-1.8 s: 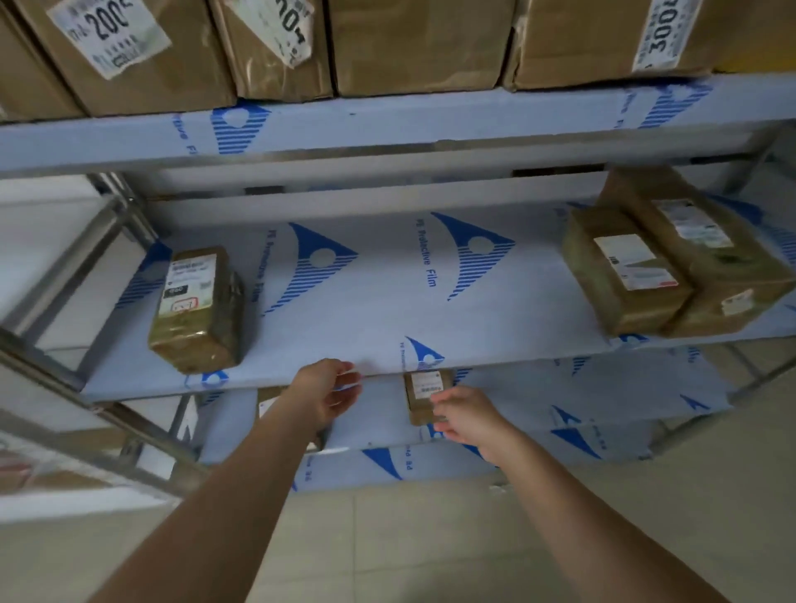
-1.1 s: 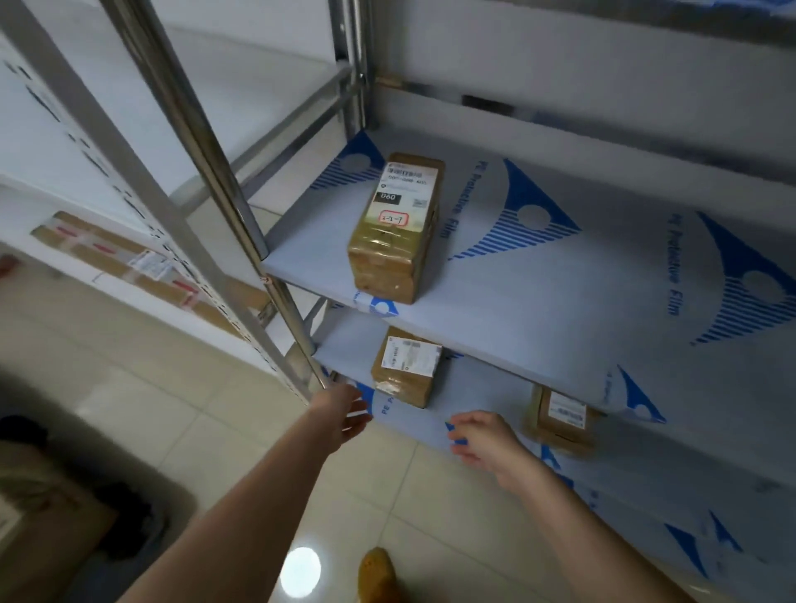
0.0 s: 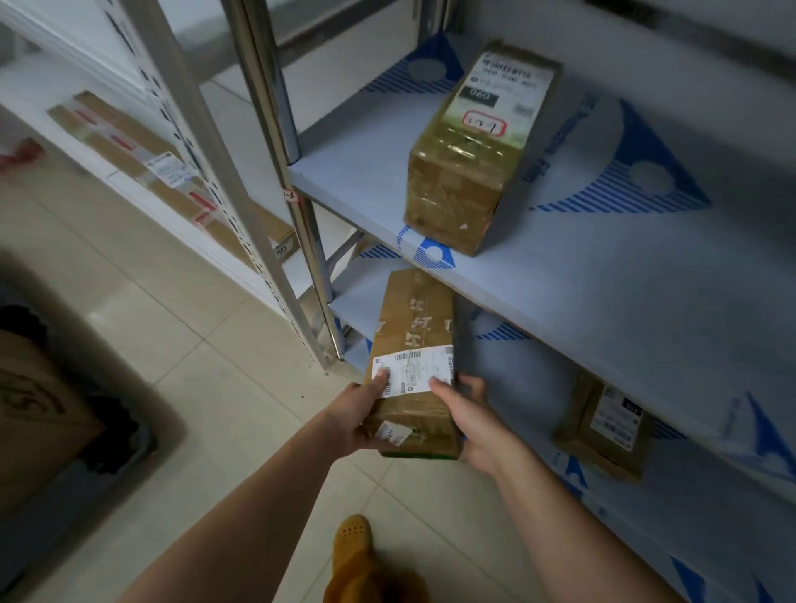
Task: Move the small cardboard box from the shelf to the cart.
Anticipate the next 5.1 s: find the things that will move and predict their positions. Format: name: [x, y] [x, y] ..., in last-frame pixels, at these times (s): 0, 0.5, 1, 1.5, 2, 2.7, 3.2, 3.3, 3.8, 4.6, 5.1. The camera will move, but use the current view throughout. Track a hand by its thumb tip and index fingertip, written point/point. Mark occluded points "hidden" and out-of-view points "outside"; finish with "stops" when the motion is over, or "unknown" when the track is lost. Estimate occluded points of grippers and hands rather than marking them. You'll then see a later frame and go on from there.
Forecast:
long taped cardboard box with white label: [414, 361] [355, 452] outside hidden hidden outside outside outside outside outside outside
left hand: [389, 369]/[388, 393] [313, 476]/[330, 497] outside unknown
right hand: [426, 382]/[449, 380] [377, 478]/[412, 451] outside/[85, 577] unknown

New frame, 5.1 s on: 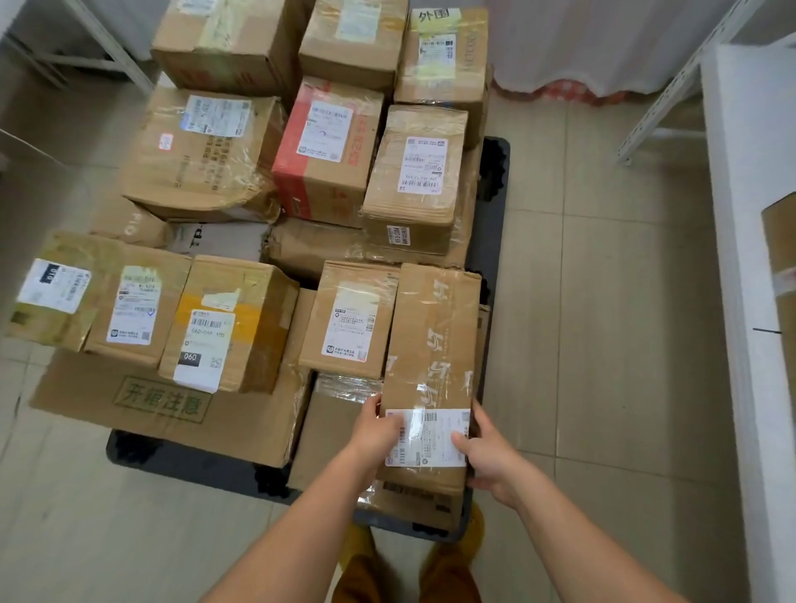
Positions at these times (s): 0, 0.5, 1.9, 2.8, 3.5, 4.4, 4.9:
left hand: [401, 419]/[396, 402] [390, 430]/[393, 409] [216, 537]/[242, 529] unknown
right hand: [452, 434]/[467, 394] [458, 445]/[465, 417] outside/[413, 590] unknown

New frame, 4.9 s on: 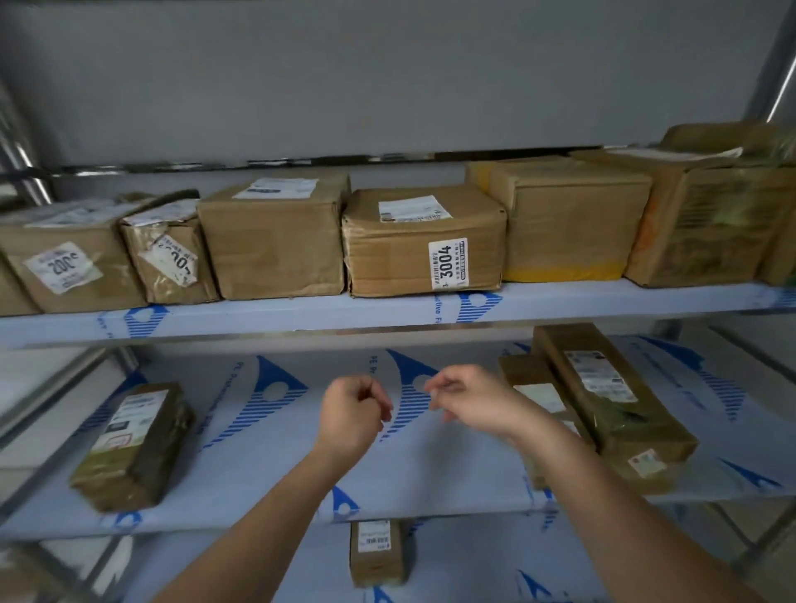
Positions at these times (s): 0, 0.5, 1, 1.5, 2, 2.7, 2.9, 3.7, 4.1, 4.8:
small cardboard box with 010 label: [276, 236] [276, 236] [278, 233] [265, 248] [270, 242] [184, 151] [99, 159] hidden hidden hidden
left hand: [358, 412]/[387, 411] [240, 300]/[224, 259] [245, 299]/[231, 259] [165, 186]/[207, 252] [200, 222]/[205, 249] [47, 171]/[76, 182] outside unknown
right hand: [428, 389]/[419, 386] [350, 262]/[340, 229] [308, 252]/[308, 182] [317, 190]/[313, 196] [367, 181]/[344, 186] [270, 105]/[278, 149] [182, 101]/[164, 144] unknown

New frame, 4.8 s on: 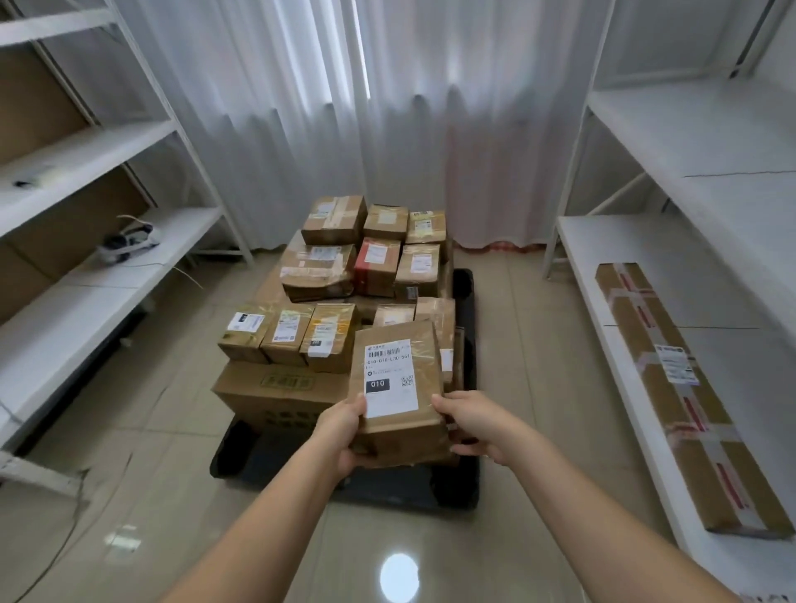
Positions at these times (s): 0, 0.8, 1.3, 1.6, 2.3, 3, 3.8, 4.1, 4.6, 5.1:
small cardboard box with 010 label: [398, 392] [317, 356] [370, 362] [383, 368] [380, 370] [380, 370] [380, 370] [380, 370] hidden hidden
left hand: [366, 396]/[375, 399] [294, 354]/[302, 358] [348, 363]/[356, 365] [361, 373]/[361, 375] [356, 375]/[356, 377] [336, 345]/[344, 346] [366, 356]/[375, 361] [494, 429]/[504, 439] unknown
right hand: [432, 395]/[429, 402] [342, 355]/[347, 356] [414, 362]/[425, 355] [413, 377]/[426, 366] [420, 365]/[427, 365] [394, 329]/[394, 330] [428, 391]/[425, 390] [565, 532]/[559, 514] unknown

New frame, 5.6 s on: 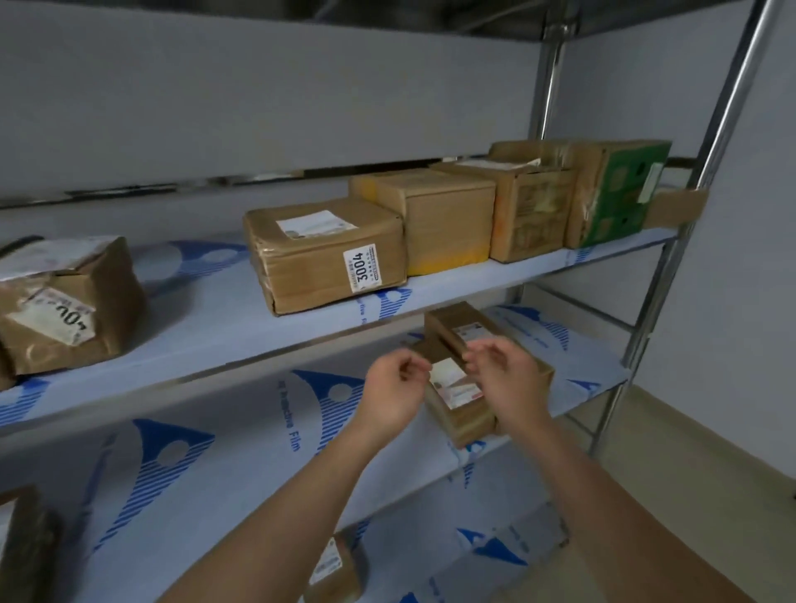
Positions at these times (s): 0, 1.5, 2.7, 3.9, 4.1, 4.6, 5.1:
cardboard box with yellow tape and blue print: [432, 219] [439, 214] [465, 183] hidden hidden hidden hidden
left hand: [415, 370]/[433, 373] [371, 218]/[358, 230] [375, 232]/[377, 223] unknown
right hand: [477, 348]/[465, 348] [485, 220]/[465, 240] [496, 210]/[486, 185] unknown

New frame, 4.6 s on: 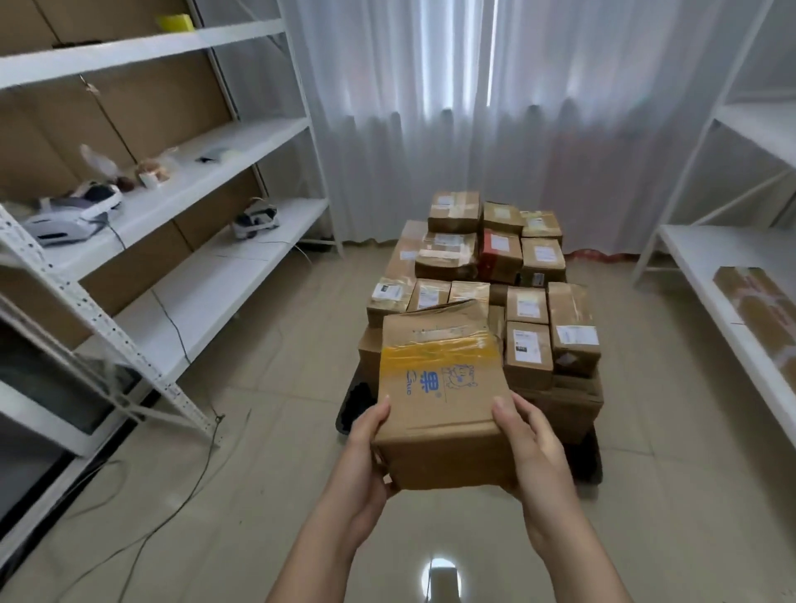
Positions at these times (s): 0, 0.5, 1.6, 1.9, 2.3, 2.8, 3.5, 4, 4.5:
cardboard box with yellow tape and blue print: [442, 395] [321, 305] [263, 195] [293, 186] [324, 171] [372, 179] [404, 206] [416, 215] [418, 215]
left hand: [391, 402]/[402, 401] [291, 302]/[308, 307] [241, 180]/[253, 191] [276, 173]/[286, 186] [307, 151]/[319, 173] [365, 168]/[366, 179] [398, 201]/[399, 208] [406, 212]/[410, 212] [406, 211]/[406, 217]
right hand: [500, 400]/[502, 386] [351, 286]/[364, 294] [281, 179]/[296, 196] [294, 175]/[318, 196] [325, 168]/[337, 182] [378, 173]/[393, 194] [407, 210]/[409, 214] [414, 222]/[420, 228] [413, 218]/[421, 226]

